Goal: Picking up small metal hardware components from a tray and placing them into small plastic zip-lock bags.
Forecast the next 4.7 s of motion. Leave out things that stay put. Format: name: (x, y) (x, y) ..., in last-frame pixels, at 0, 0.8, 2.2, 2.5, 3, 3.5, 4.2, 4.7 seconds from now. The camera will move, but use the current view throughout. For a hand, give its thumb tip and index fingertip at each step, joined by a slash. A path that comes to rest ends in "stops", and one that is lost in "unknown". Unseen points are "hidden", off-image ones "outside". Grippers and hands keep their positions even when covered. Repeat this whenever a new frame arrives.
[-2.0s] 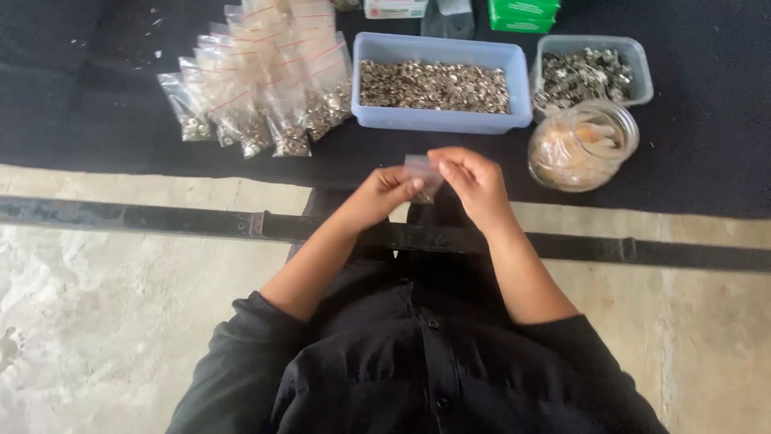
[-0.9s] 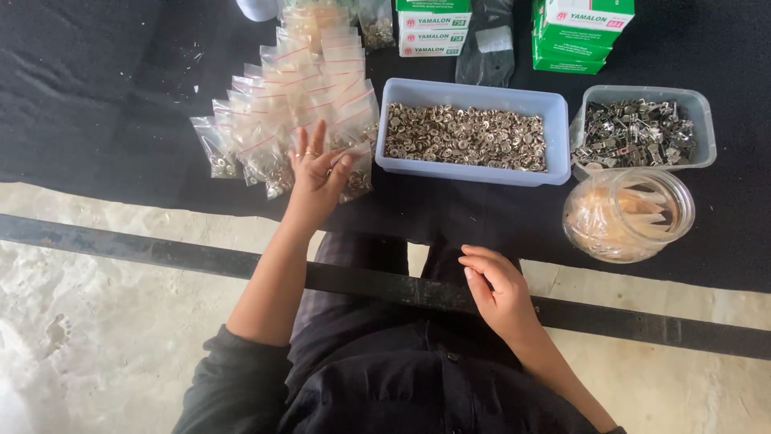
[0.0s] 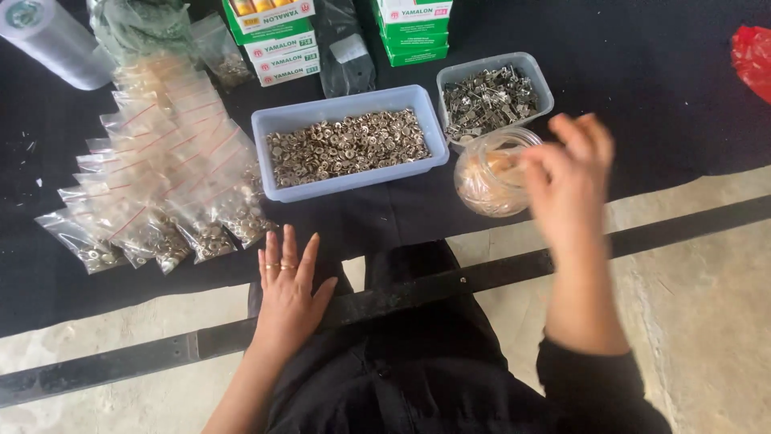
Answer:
small clear zip-lock bag: hidden (528, 142) (340, 252) (342, 270) (369, 288) (366, 324) (340, 322) (342, 318)
left hand: (334, 284)/(316, 238) (334, 283)/(322, 248) (356, 264)/(342, 267) (362, 280)/(359, 272) (371, 304)/(377, 276) (378, 339)/(392, 314) (358, 332)/(374, 309) (350, 329)/(367, 301)
right hand: (529, 157)/(529, 156) (553, 145)/(553, 141) (375, 275)/(366, 266) (367, 283)/(357, 273) (384, 297)/(374, 295) (378, 349)/(404, 341) (361, 352)/(343, 336) (283, 172)/(274, 174)

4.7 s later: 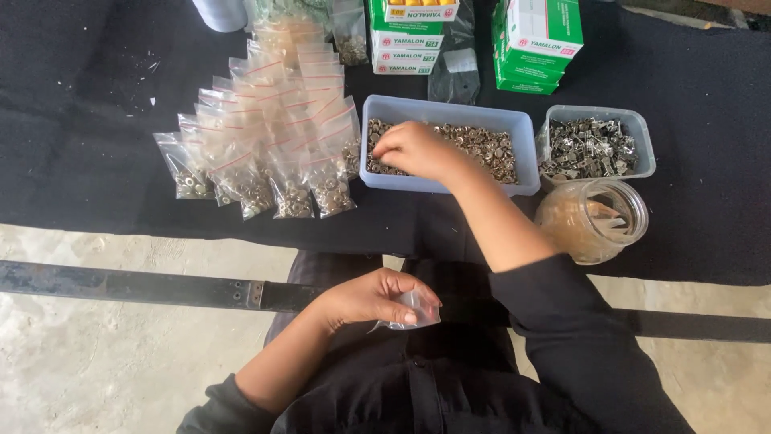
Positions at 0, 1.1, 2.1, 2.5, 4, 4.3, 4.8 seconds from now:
small clear zip-lock bag: (411, 311) (405, 249) (432, 139) stops
handful of small metal parts: hidden (441, 156) (467, 142) (472, 136) (459, 128) stops
left hand: (420, 325)/(436, 303) (416, 260)/(427, 227) (440, 154)/(438, 118) (441, 155)/(441, 125) stops
right hand: (383, 157)/(373, 157) (448, 167)/(434, 158) (468, 136)/(468, 122) (470, 137)/(467, 120) (455, 127)/(455, 118) (453, 129)/(447, 121) (457, 132)/(445, 120)

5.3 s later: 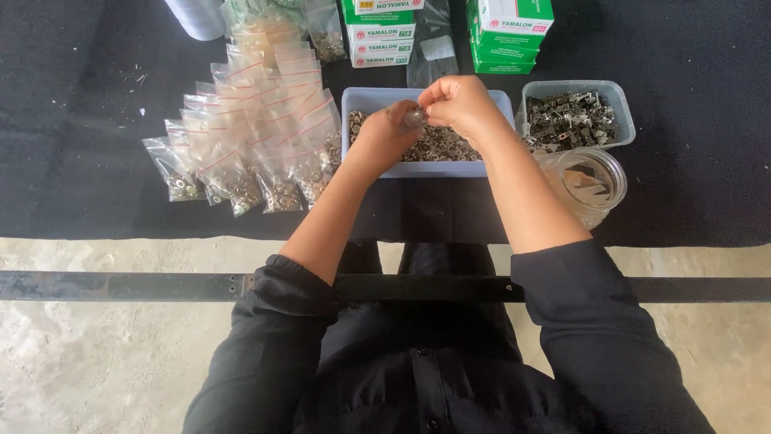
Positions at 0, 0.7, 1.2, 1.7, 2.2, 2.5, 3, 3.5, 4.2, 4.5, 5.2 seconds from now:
small clear zip-lock bag: (412, 119) (412, 122) (411, 123) (414, 123) (405, 114) (394, 103) (408, 119) stops
handful of small metal parts: hidden hidden hidden hidden hidden (438, 140) (449, 126) (441, 111) (431, 108) (428, 110) hidden
left hand: (418, 132)/(419, 109) (418, 132)/(419, 111) (417, 131)/(418, 113) (415, 134)/(414, 109) (414, 122)/(412, 100) (401, 88)/(398, 70) (419, 127)/(414, 92) (419, 132)/(419, 98) stops
right hand: (426, 111)/(420, 103) (429, 109)/(410, 103) (433, 106)/(407, 100) (430, 154)/(422, 121) (437, 157)/(436, 142) (447, 150)/(436, 146) (449, 121)/(445, 111) (443, 110)/(437, 94) (434, 117)/(421, 101) (429, 109)/(418, 99) (423, 86)/(411, 83)

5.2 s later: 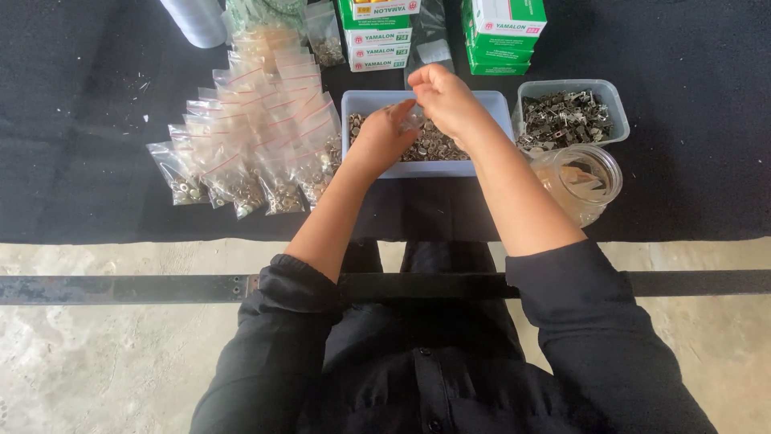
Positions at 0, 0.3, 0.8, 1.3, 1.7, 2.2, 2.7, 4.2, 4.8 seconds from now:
small clear zip-lock bag: (411, 122) (410, 122) (406, 121) (417, 157) (429, 175) (424, 194) (426, 211) (329, 175) (324, 179)
left hand: (414, 132)/(415, 102) (414, 132)/(414, 102) (417, 124)/(411, 94) (403, 123)/(420, 103) (443, 207)/(451, 182) (439, 227)/(446, 212) (440, 224)/(442, 220) (326, 168)/(327, 163) (327, 189)/(305, 151)
right hand: (420, 87)/(408, 84) (443, 53)/(411, 54) (468, 64)/(428, 51) (430, 127)/(422, 120) (438, 149)/(442, 150) (431, 162)/(437, 167) (440, 183)/(445, 190) (446, 211)/(442, 209) (448, 212)/(444, 210)

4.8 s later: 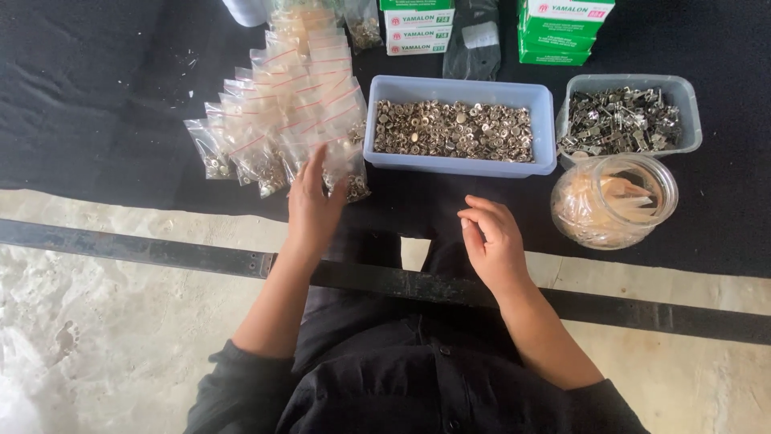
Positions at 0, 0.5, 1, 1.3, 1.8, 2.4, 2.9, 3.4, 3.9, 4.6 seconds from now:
small yellowish zip-lock bag: hidden hidden hidden hidden hidden (624, 187) (698, 163) (408, 265) (419, 255) hidden
left hand: (342, 181)/(322, 142) (379, 239)/(370, 197) (381, 239)/(364, 195) (380, 242)/(368, 197) (381, 241)/(373, 201) (381, 243)/(371, 202) (377, 244)/(368, 200) (398, 212)/(442, 250) (425, 262)/(436, 250) (429, 322)/(443, 290)
right hand: (464, 218)/(460, 215) (461, 221)/(456, 219) (459, 229)/(454, 226) (462, 236)/(452, 233) (666, 209)/(665, 204) (625, 182)/(631, 174) (735, 167)/(725, 169) (424, 295)/(418, 290) (459, 276)/(451, 264) (414, 331)/(421, 306)

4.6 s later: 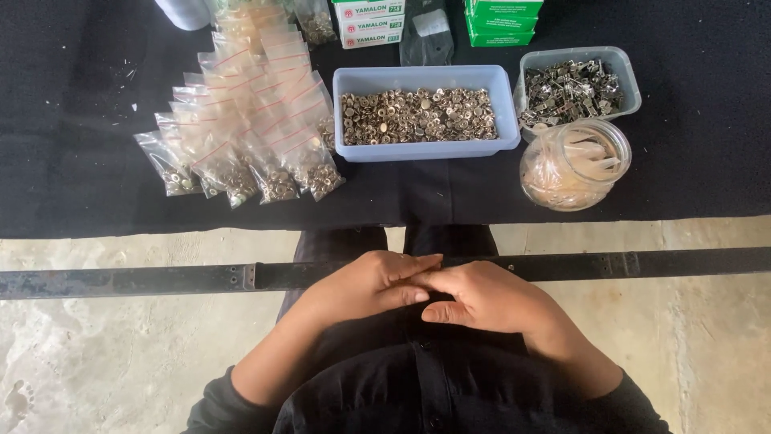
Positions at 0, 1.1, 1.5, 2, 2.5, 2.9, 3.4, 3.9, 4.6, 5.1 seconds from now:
small yellowish zip-lock bag: hidden (385, 278) (384, 277) (384, 276) (378, 240) (383, 87) (402, 100) stops
handful of small metal parts: hidden hidden hidden hidden (426, 121) (444, 114) (452, 97) (443, 99) (431, 97) (431, 90)
left hand: (431, 299)/(438, 267) (392, 288)/(411, 261) (393, 284)/(408, 257) (392, 282)/(409, 259) (379, 241)/(400, 213) (400, 91)/(386, 60) (410, 114)/(410, 93) (405, 119)/(402, 90) (409, 120)/(407, 93) (411, 118)/(408, 92)
right hand: (417, 310)/(417, 288) (429, 122)/(420, 109) (399, 142)/(391, 127) (422, 138)/(430, 110) (433, 129)/(422, 125) (435, 112)/(433, 103) (454, 75)/(448, 74) (441, 96)/(440, 79) (423, 100)/(422, 85) (425, 91)/(428, 78)

